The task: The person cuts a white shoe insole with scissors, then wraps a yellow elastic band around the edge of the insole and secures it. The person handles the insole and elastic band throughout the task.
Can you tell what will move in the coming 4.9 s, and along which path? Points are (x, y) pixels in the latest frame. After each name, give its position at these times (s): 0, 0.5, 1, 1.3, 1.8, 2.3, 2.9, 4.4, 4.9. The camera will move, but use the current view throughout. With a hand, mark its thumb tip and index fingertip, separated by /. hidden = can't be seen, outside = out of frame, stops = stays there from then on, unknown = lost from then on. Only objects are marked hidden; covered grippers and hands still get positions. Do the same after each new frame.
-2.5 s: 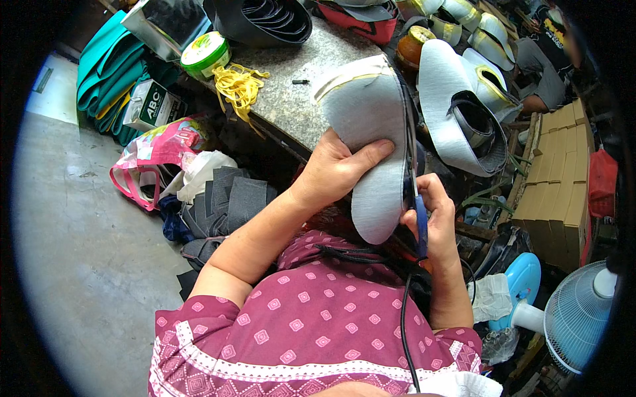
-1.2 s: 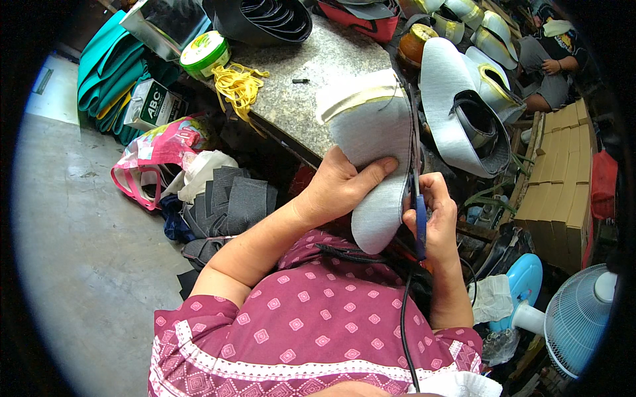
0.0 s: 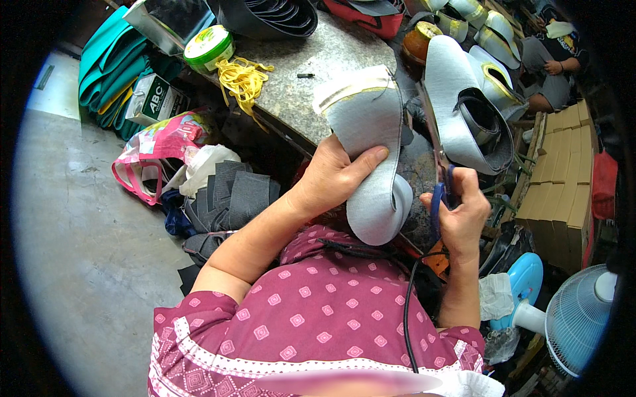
blue-handled scissors: (439, 169) (444, 164) (468, 171) (528, 159) (535, 162) (433, 248) (450, 233) (485, 101) (523, 90)
white shoe upper with black lining: (370, 149) (378, 159) (391, 183) (434, 179) (462, 143) (437, 160) (430, 160) (468, 94) (475, 103)
left hand: (385, 155)/(388, 134) (386, 166)/(389, 146) (411, 231)/(446, 156) (380, 170)/(397, 142) (409, 159)/(392, 103) (395, 147)/(355, 91) (386, 142)/(349, 91) (477, 147)/(476, 102) (470, 133)/(468, 97)
right hand: (420, 192)/(446, 178) (441, 192)/(462, 177) (471, 193)/(443, 171) (484, 169)/(494, 138) (503, 152)/(514, 146) (434, 272)/(449, 251) (444, 256)/(447, 244) (480, 111)/(486, 110) (518, 104)/(531, 97)

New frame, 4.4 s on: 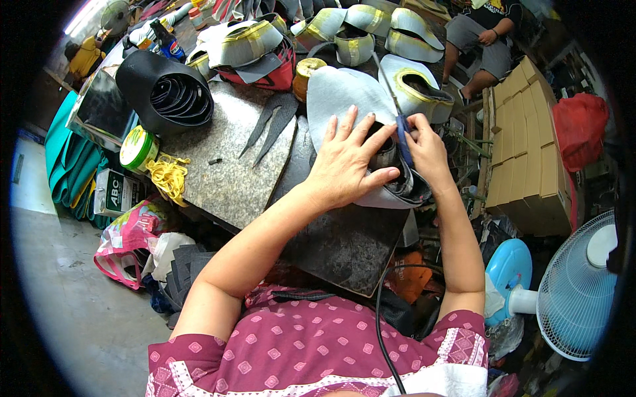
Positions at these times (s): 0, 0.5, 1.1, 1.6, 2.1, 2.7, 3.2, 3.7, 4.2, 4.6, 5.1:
blue-handled scissors: (399, 117) (443, 85) (466, 87) (386, 195) (413, 133) (373, 147) (384, 164) stops
white shoe upper with black lining: (363, 129) (371, 136) (417, 147) stops
white shoe upper with yellow trim: (415, 87) (415, 87) (363, 91) (272, 150) (271, 153) (272, 168) (270, 165) (268, 165) (267, 167) (264, 166) (389, 98)
white shoe upper with glued edge: (320, 26) (320, 26) (320, 26) (320, 26) (320, 26) (320, 26) (320, 26) outside (357, 138) (365, 146) (337, 222)
left hand: (396, 175)/(386, 125) (387, 161)/(380, 121) (291, 109)/(322, 99) (240, 150)/(240, 133) (231, 161)/(217, 133) (250, 211)/(246, 167) (262, 210)/(241, 167) (258, 206)/(238, 167) (255, 202)/(238, 165) (255, 204)/(242, 184) (352, 150)/(330, 130)
right hand: (399, 128)/(408, 123) (443, 101)/(456, 87) (428, 108)/(454, 83) (368, 222)/(385, 196) (406, 154)/(415, 145) (389, 159)/(398, 149) (317, 29)/(307, 14) outside (455, 136)/(439, 129) (454, 158)/(438, 144) (337, 247)/(339, 228)

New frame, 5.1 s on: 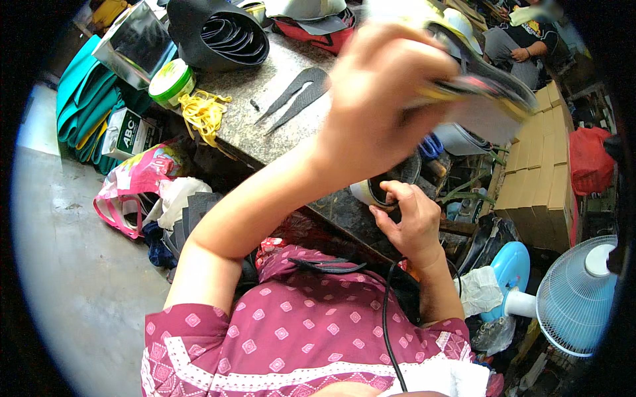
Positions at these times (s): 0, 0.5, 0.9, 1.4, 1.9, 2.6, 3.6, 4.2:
white shoe upper with yellow trim: (467, 74) (414, 73) (406, 83) stops
white shoe upper with glued edge: (388, 179) (377, 155) (301, 109) (304, 100) stops
yellow elastic band bundle: (204, 113) (204, 113) (204, 113) (204, 113) (197, 121) (201, 117) (195, 124) (189, 123)
left hand: (442, 102)/(440, 77) (434, 125)/(443, 79) (244, 115)/(238, 107) (232, 152)/(233, 146) (223, 164)/(223, 169) (196, 134)/(188, 127) (151, 132)/(150, 130) (155, 82)/(157, 79)
right hand: (376, 208)/(385, 186) (380, 206)/(384, 194) (346, 161)/(342, 149) (359, 155)/(347, 121) (296, 181)/(276, 164) (240, 129)/(229, 108) (217, 105)/(200, 84) (189, 66)/(183, 57)

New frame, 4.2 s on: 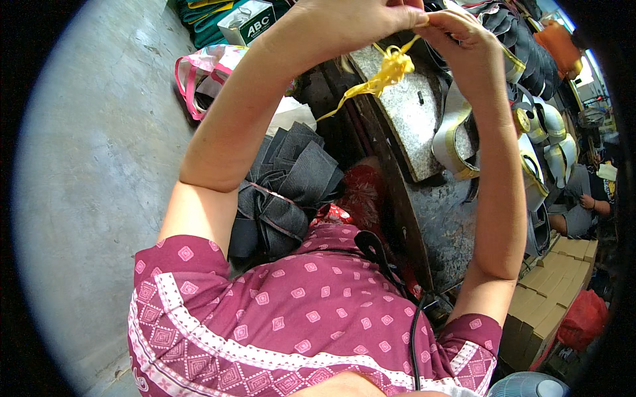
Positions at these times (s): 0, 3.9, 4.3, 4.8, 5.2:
white shoe upper with glued edge: (457, 134) (457, 134) (480, 123) (505, 177) (506, 189)
yellow elastic band bundle: (392, 67) (362, 69) (379, 73) (393, 78) (407, 86)
left hand: (413, 14)/(402, 11) (338, 34)/(353, 34) (462, 175)/(484, 159) (469, 227)/(511, 195) (476, 242)/(483, 235)

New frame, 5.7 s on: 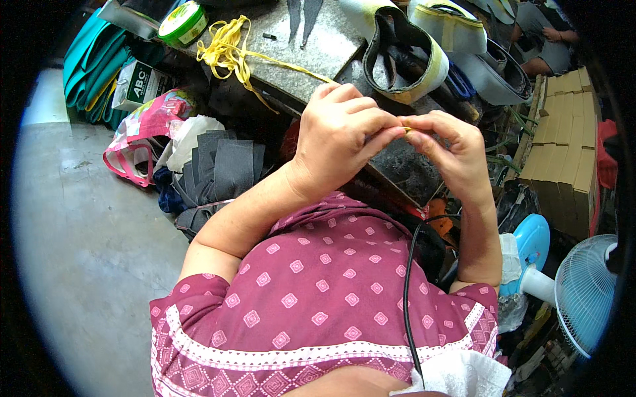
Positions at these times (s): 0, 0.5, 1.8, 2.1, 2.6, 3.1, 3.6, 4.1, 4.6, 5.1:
white shoe upper with glued edge: (397, 50) (397, 50) (388, 64) (390, 65) (389, 60) (387, 60) stops
left hand: (396, 133)/(388, 126) (403, 134)/(401, 132) (399, 79)/(421, 76) (416, 72)/(425, 80) (411, 118)/(418, 94) (407, 123)/(413, 96) (404, 121)/(404, 103) (399, 126)/(407, 101) (405, 121)/(404, 106) (404, 125)/(400, 111)
right hand: (411, 135)/(406, 121) (421, 132)/(418, 125) (461, 97)/(459, 85) (452, 93)/(450, 81) (454, 103)/(454, 94) (444, 108)/(445, 95) (442, 118)/(443, 106) (446, 116)/(445, 106) (439, 112)/(438, 102) (423, 110)/(430, 110)

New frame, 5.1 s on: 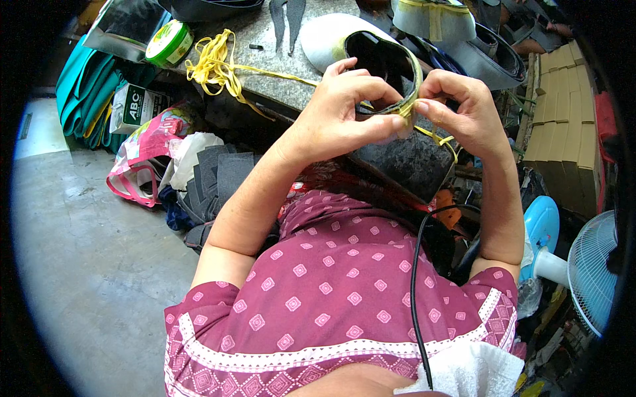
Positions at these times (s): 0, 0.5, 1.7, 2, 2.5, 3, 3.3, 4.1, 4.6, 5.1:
white shoe upper with glued edge: (370, 62) (367, 80) (350, 92) (354, 97) (358, 114) (357, 114) (354, 116) (388, 101) stops
left hand: (398, 122)/(392, 108) (356, 130)/(359, 103) (353, 141)/(368, 111) (372, 131)/(376, 107) (362, 158)/(374, 115) (357, 156)/(370, 121) (372, 130)/(370, 113) (361, 135)/(383, 116) (351, 128)/(380, 109) (387, 128)/(390, 117)
right hand: (416, 105)/(424, 103) (427, 107)/(434, 105) (387, 91)/(388, 78) (392, 107)/(398, 95) (394, 106)/(399, 101) (391, 113)/(391, 104) (387, 119)/(389, 107) (426, 113)/(428, 109) (415, 107)/(418, 104) (414, 108)/(417, 102)

